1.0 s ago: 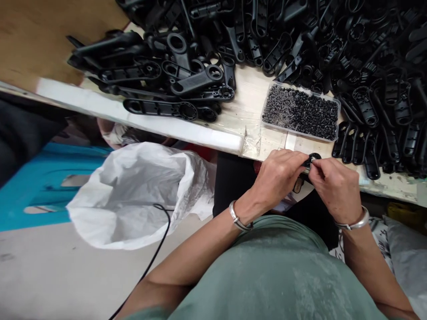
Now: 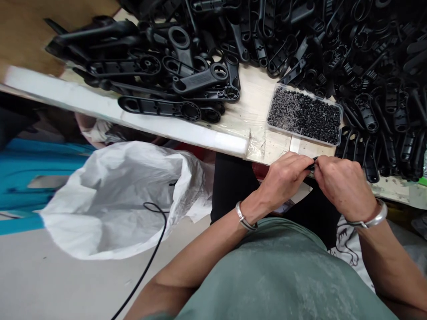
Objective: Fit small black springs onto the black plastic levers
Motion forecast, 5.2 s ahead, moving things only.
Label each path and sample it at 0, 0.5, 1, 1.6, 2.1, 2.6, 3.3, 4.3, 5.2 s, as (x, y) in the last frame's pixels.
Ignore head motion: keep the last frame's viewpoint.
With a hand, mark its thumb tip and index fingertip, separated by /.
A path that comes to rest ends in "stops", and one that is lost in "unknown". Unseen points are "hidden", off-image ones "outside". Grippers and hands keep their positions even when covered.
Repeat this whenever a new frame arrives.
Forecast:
black plastic lever: (310, 164) (315, 164) (314, 165) (388, 114) (353, 112) (357, 112) hidden hidden hidden
black plastic lever: (201, 79) (201, 79) (201, 79) (201, 79) (201, 79) (189, 77) (305, 164) (307, 152) (311, 152)
left hand: (309, 167)/(314, 166) (313, 168)/(317, 162) (319, 170)/(325, 165) (315, 170)/(322, 161) (228, 117)/(232, 112) (194, 76)/(207, 84) (301, 163)/(301, 164) (278, 135)/(275, 140) (297, 143)/(295, 143)
right hand: (320, 168)/(317, 171) (327, 164)/(330, 155) (325, 163)/(324, 153) (401, 110)/(401, 81) (366, 101)/(350, 94) (374, 104)/(364, 97) (315, 163)/(306, 155) (320, 151)/(311, 150) (312, 123)/(311, 123)

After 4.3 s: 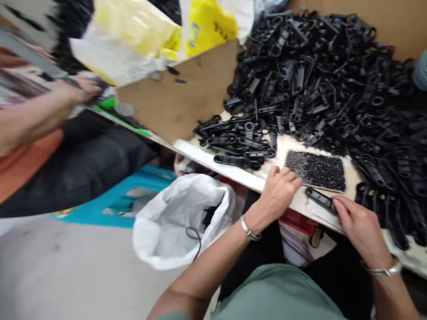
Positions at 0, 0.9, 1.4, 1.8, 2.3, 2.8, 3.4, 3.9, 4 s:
small black spring: hidden hidden hidden (337, 176) (331, 181) (324, 189) (330, 200) stops
left hand: (296, 184)/(294, 188) (311, 192)/(310, 192) (309, 199)/(306, 199) (296, 159)/(294, 168) (296, 161)/(302, 162) (316, 186)/(310, 178) (329, 202)/(322, 192) (333, 206)/(324, 191) (334, 208)/(325, 195)
right hand: (333, 201)/(326, 199) (326, 175)/(326, 174) (328, 172)/(325, 173) (339, 177)/(335, 174) (330, 181)/(331, 178) (326, 192)/(325, 186) (330, 203)/(334, 200) (328, 207)/(334, 204) (329, 207)/(335, 205)

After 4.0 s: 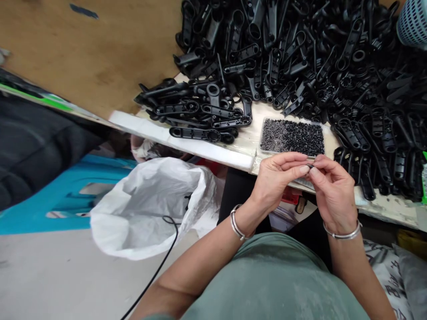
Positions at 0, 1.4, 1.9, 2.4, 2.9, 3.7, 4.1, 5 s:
black plastic lever: (300, 169) (300, 169) (300, 169) (300, 169) (305, 172) (302, 173) (310, 173) (310, 173)
small black spring: (311, 166) (313, 169) (312, 171) (311, 173) (312, 174) (317, 177) (324, 182) (324, 185)
left hand: (314, 169)/(305, 158) (316, 172)/(308, 165) (315, 176)/(309, 169) (309, 175)/(312, 173) (303, 175)/(309, 165) (301, 181)/(301, 177) (315, 175)/(315, 171) (309, 168)/(312, 175)
right hand: (310, 171)/(315, 168) (313, 174)/(319, 169) (310, 175)/(314, 172) (312, 175)/(307, 175) (314, 176)/(310, 177) (320, 178)/(316, 181) (326, 183)/(322, 185) (327, 186)/(323, 189)

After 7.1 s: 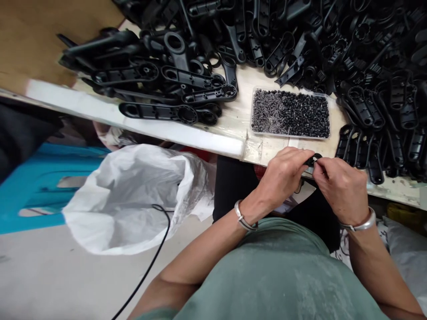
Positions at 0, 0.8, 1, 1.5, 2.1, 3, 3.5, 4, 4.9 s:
black plastic lever: (310, 161) (310, 161) (311, 161) (311, 162) (312, 161) (309, 159) (319, 160) (342, 153) (342, 115)
left hand: (306, 161)/(315, 156) (306, 163)/(315, 158) (307, 163)/(317, 159) (305, 161)/(315, 161) (304, 160)/(315, 159) (306, 163)/(312, 144) (312, 166)/(326, 152) (324, 173)/(334, 151) (235, 122)/(244, 119)
right hand: (319, 164)/(316, 169) (320, 165)/(316, 175) (319, 164)/(317, 173) (319, 163)/(318, 171) (323, 162)/(322, 169) (322, 158)/(326, 149) (319, 163)/(325, 148) (358, 151)/(358, 127) (341, 106)/(333, 100)

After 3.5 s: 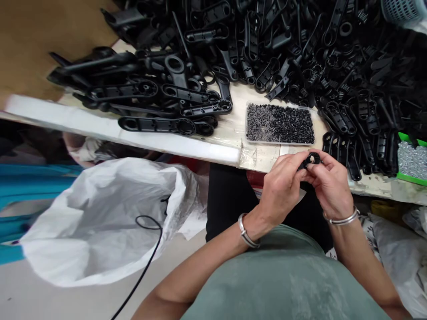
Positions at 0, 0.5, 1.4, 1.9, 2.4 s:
black plastic lever: (306, 163) (324, 157) (322, 125) (319, 125) (318, 116)
black plastic lever: (207, 109) (207, 109) (207, 109) (208, 108) (238, 119)
left hand: (300, 169)/(311, 156) (311, 173)/(317, 154) (232, 135)/(240, 132) (211, 106)/(218, 113) (246, 120)/(245, 112)
right hand: (306, 165)/(310, 153) (335, 154)/(334, 135) (320, 118)/(314, 113) (329, 126)/(325, 116) (305, 134)/(301, 126)

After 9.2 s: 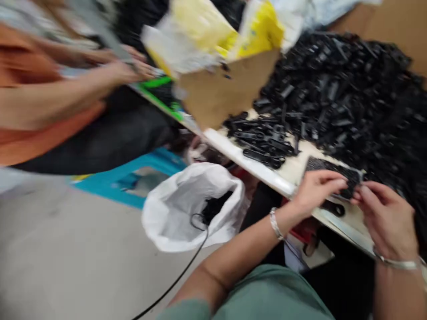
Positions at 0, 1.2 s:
left hand: (352, 185)/(353, 184) (354, 200)/(355, 195)

